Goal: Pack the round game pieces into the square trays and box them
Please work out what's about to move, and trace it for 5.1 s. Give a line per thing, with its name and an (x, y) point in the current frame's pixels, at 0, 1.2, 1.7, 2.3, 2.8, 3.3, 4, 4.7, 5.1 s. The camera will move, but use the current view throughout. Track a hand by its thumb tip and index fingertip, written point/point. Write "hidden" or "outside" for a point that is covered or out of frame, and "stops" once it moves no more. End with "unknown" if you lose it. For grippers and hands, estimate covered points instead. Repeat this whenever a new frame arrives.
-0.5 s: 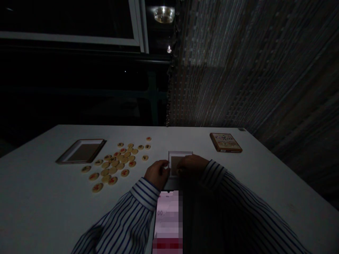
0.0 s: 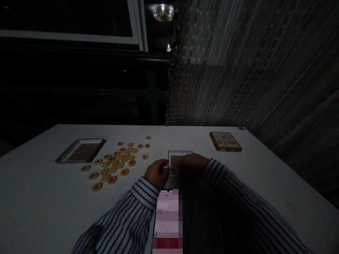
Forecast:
right hand: (180, 172)/(179, 171) (182, 174)/(179, 173) (185, 172)/(184, 172) (185, 173)/(185, 173) (182, 173)/(181, 173) (189, 170)/(187, 170) (193, 171)/(190, 171) stops

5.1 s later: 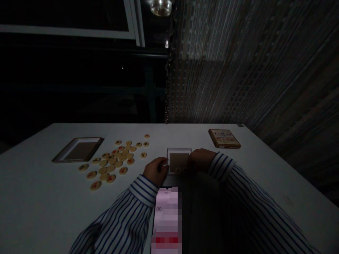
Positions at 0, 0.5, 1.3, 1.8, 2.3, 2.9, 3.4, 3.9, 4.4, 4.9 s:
left hand: (166, 166)/(168, 160) (166, 166)/(167, 160) (166, 166)/(167, 160) (166, 166)/(167, 160) (167, 167)/(168, 161) (166, 168)/(167, 161) (159, 165)/(159, 161) (156, 169)/(157, 165) (155, 171)/(157, 165) (131, 186)/(135, 177)
right hand: (192, 170)/(190, 169) (191, 168)/(188, 168) (182, 171)/(182, 169) (188, 163)/(183, 160) (197, 172)/(196, 156) (194, 177)/(190, 161) (201, 162)/(198, 157) (202, 164)/(196, 158) (199, 163)/(196, 157) (186, 162)/(180, 158)

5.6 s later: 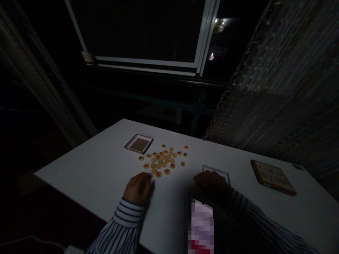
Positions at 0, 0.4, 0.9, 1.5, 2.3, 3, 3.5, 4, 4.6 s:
round wooden game piece: (154, 171) (154, 171) (154, 171) (154, 170) (152, 167) (151, 170) (157, 172) (172, 175) (192, 174)
left hand: (149, 181)/(150, 175) (147, 172)/(146, 167) (143, 174)/(144, 170) (142, 173)/(144, 169) (150, 174)/(149, 167) (151, 174)/(150, 168) (157, 176)/(156, 170) (172, 178)/(171, 171) (191, 177)/(191, 170)
right hand: (198, 182)/(195, 178) (182, 180)/(180, 178) (154, 173)/(155, 170) (153, 172)/(154, 172) (150, 166)/(150, 169) (152, 167)/(151, 170) (163, 166)/(161, 168) (183, 167)/(180, 168) (200, 171)/(197, 170)

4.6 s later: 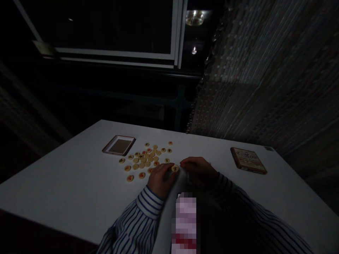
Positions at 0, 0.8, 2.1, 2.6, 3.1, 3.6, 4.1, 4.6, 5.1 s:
round wooden game piece: (175, 169) (192, 165) (191, 169) (190, 167) (190, 166) (191, 167) stops
left hand: (174, 173)/(174, 165) (192, 169)/(192, 162) (189, 169)/(190, 169) (188, 167)/(187, 167) (188, 166)/(187, 166) (189, 167)/(188, 167) stops
right hand: (182, 165)/(180, 165) (197, 166)/(194, 165) unknown

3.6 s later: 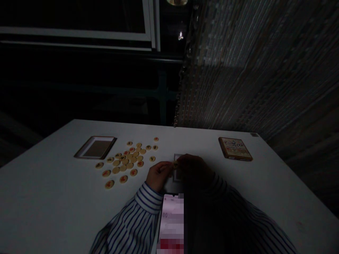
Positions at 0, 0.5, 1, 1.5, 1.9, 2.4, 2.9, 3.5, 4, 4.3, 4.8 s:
left hand: (173, 166)/(173, 165) (173, 166)/(174, 165) (174, 167)/(174, 166) (174, 167)/(174, 166) (174, 167)/(174, 166) (174, 167)/(174, 167) (173, 168)/(173, 167) (171, 167)/(172, 166) (171, 173)/(173, 168) stops
right hand: (179, 165)/(177, 164) (178, 167)/(175, 166) (178, 167)/(175, 165) (179, 166)/(176, 165) (178, 167)/(176, 167) (178, 167)/(175, 166) (176, 171)/(174, 168) (179, 171)/(180, 170) (179, 176)/(179, 175) stops

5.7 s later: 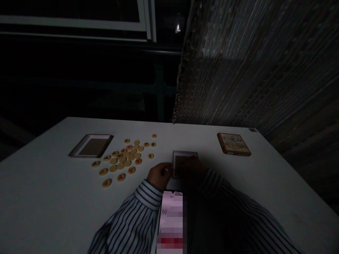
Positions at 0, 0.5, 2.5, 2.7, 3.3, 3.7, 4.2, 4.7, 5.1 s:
left hand: (170, 169)/(172, 165) (170, 169)/(173, 165) (172, 172)/(172, 166) (172, 172)/(172, 167) (173, 177)/(172, 167) (172, 176)/(172, 167) (164, 181)/(164, 171) (114, 180)/(116, 173) (96, 172)/(97, 167)

